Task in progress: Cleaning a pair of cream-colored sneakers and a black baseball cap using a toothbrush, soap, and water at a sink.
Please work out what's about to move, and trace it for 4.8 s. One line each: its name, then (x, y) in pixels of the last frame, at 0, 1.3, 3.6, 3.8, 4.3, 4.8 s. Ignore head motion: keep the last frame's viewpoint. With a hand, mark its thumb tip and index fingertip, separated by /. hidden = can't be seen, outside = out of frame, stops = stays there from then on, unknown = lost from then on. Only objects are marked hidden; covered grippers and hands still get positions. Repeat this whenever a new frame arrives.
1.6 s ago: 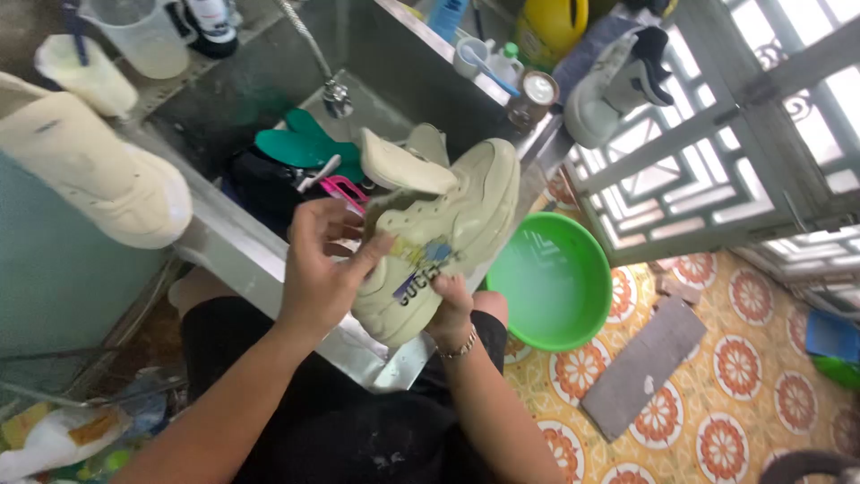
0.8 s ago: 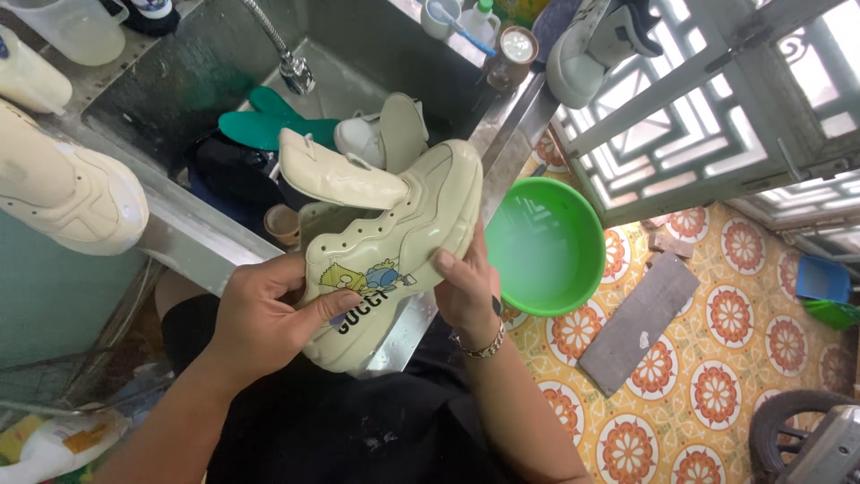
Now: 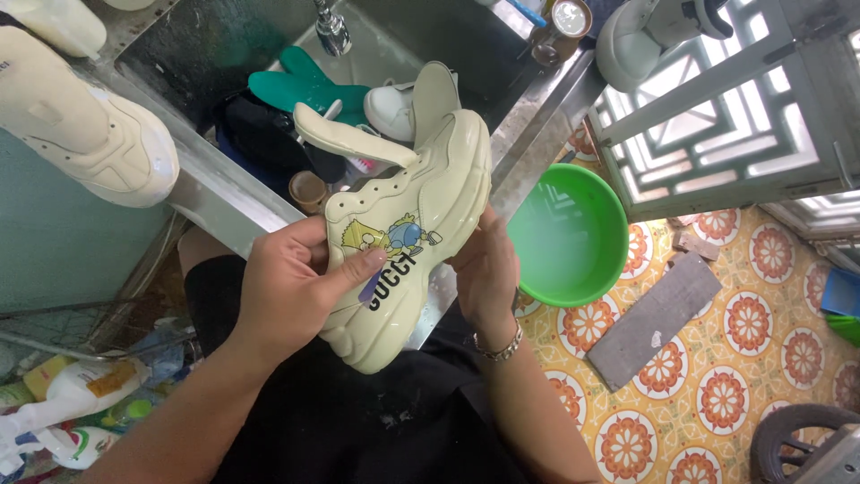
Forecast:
cream Gucci sneaker: (400, 235) (400, 226) (313, 276) (318, 273) (325, 269) (334, 265)
blue and white toothbrush: (528, 13) (528, 13) outside (525, 64) (463, 270) (470, 271)
left hand: (381, 256)/(384, 235) (346, 241)/(340, 237) (302, 353)/(324, 309) (313, 288)/(332, 274) (319, 291)/(340, 266) (321, 289)/(343, 268)
right hand: (469, 224)/(458, 180) (512, 255)/(483, 183) outside/(547, 6) (532, 106)/(527, 87) (472, 283)/(470, 277) (478, 283)/(476, 278)

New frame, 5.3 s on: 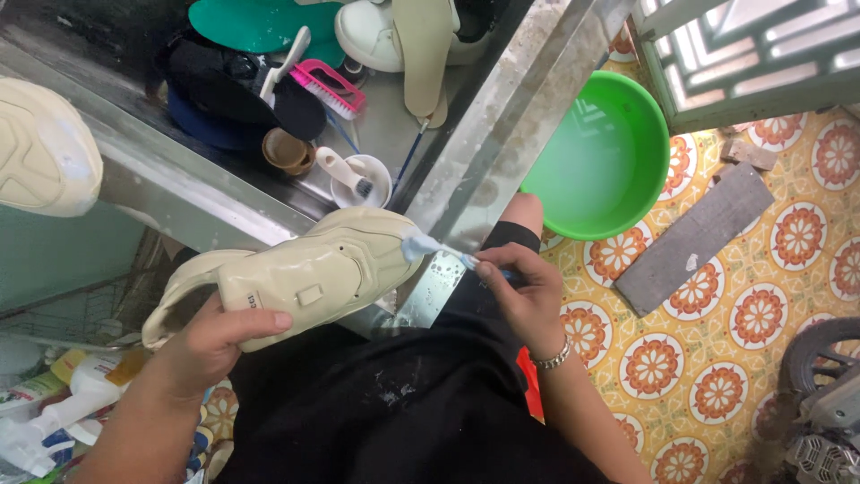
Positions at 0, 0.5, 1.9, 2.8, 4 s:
cream Gucci sneaker: (292, 280) (296, 279) (295, 282) (294, 277) (300, 262)
blue and white toothbrush: (466, 261) (440, 260) (389, 290) (330, 313) (462, 261)
right hand: (482, 266)/(481, 259) (465, 262)/(470, 253) (437, 289)/(439, 277) (387, 315)/(389, 304) (461, 282)/(466, 273)

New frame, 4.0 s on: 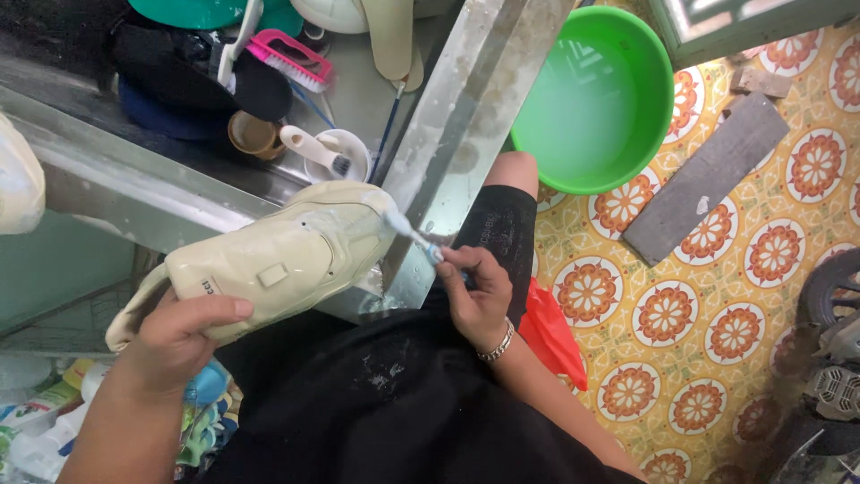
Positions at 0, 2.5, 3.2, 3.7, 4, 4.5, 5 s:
cream Gucci sneaker: (262, 265) hidden (248, 309) (238, 320) (241, 315) (253, 321) (218, 339)
blue and white toothbrush: (430, 249) outside (422, 257) (432, 318) (428, 317) (468, 271) (491, 294)
right hand: (441, 265)/(445, 255) outside (454, 278)/(451, 262) (457, 318)/(453, 310) (459, 310)/(454, 308) (499, 286)/(500, 277) (513, 300)/(514, 295)

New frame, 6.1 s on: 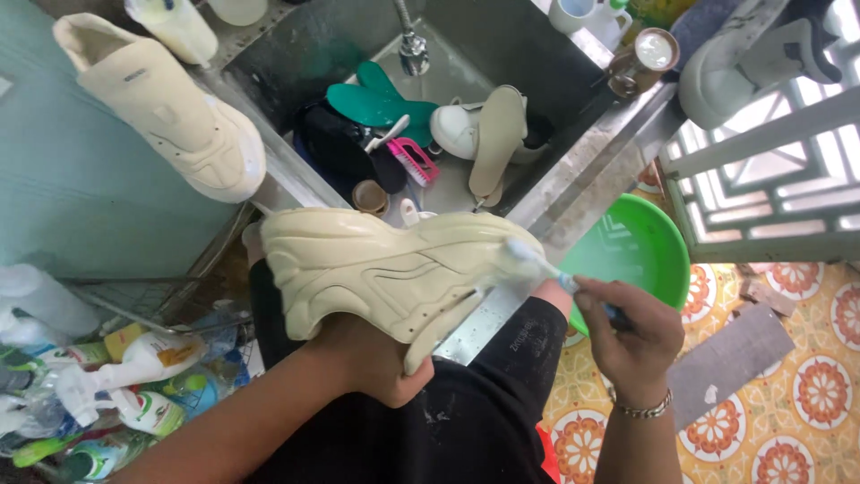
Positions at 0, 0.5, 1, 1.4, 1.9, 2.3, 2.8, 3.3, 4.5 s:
cream Gucci sneaker: (396, 273) (381, 265) (357, 224) (379, 216) (413, 256) (425, 259) (421, 265) (433, 194) (400, 196)
blue and white toothbrush: (564, 281) (588, 275) (588, 222) (545, 291) (506, 310) (488, 315) (507, 315) (641, 302) (500, 321)
left hand: (421, 355)/(437, 321) (428, 364)/(458, 300) (402, 301)/(423, 242) (430, 309)/(456, 251) (433, 339)/(441, 325) (431, 363)/(430, 354) (442, 348)/(458, 321) (397, 297)/(416, 263) (327, 205)/(365, 179)
right hand: (584, 296)/(589, 282) (599, 288)/(604, 279) (596, 254)/(601, 242) (559, 306)/(566, 294) (518, 323)/(528, 308) (504, 333)/(514, 319) (515, 331)/(520, 326) (642, 329)/(634, 324) (512, 337)/(519, 320)

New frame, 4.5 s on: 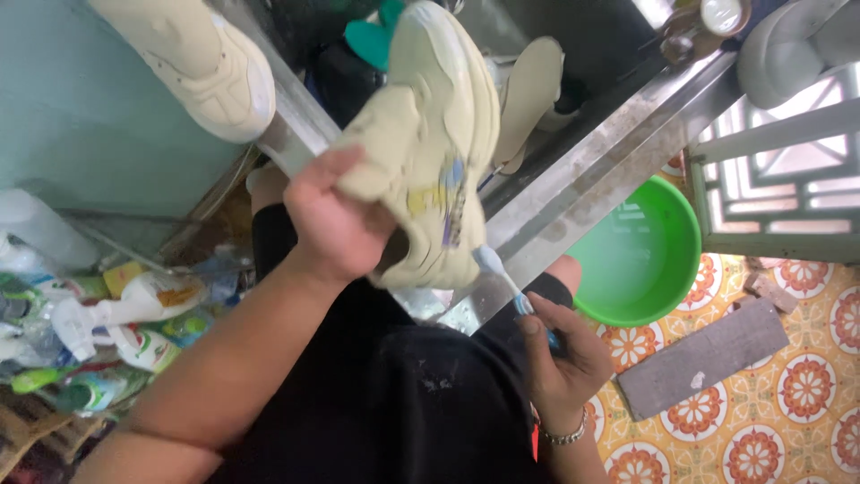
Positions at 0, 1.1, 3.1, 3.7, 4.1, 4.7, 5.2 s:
cream Gucci sneaker: (427, 155) (448, 220) outside outside hidden hidden hidden
cream Gucci sneaker: (202, 65) (202, 65) (202, 65) (207, 44) (265, 135) (261, 145) (263, 142)
blue and white toothbrush: (519, 298) (565, 232) hidden hidden hidden hidden hidden
left hand: (347, 158)/(389, 132) (430, 243)/(445, 218) unknown
right hand: (529, 316)/(539, 300) (557, 253)/(564, 239) outside (427, 102)/(436, 80) (378, 197)/(388, 151) (332, 223)/(329, 146) (350, 224)/(331, 178)

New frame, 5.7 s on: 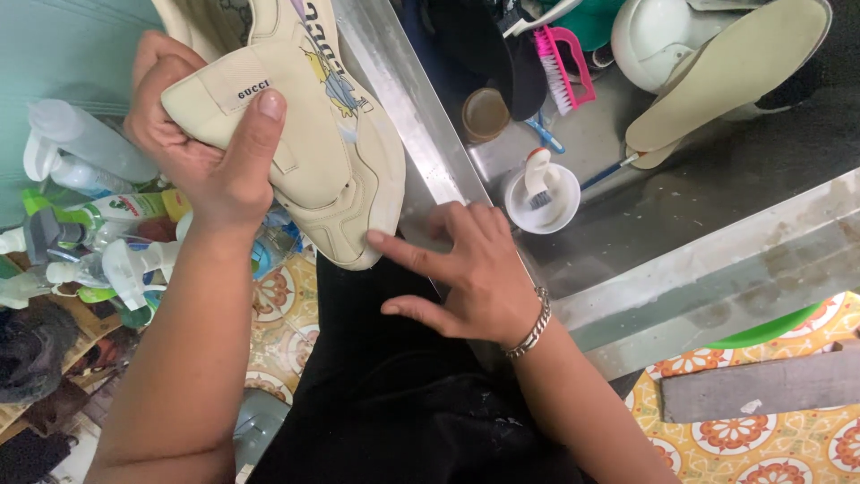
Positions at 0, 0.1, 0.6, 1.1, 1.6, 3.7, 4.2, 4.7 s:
cream Gucci sneaker: (296, 121) (297, 121) (303, 126) (305, 130) (306, 133) hidden hidden (286, 135)
right hand: (388, 307)/(379, 228) (389, 314)/(374, 244) (387, 302)/(383, 227) (387, 301)/(387, 229) (389, 312)/(385, 241) outside outside outside

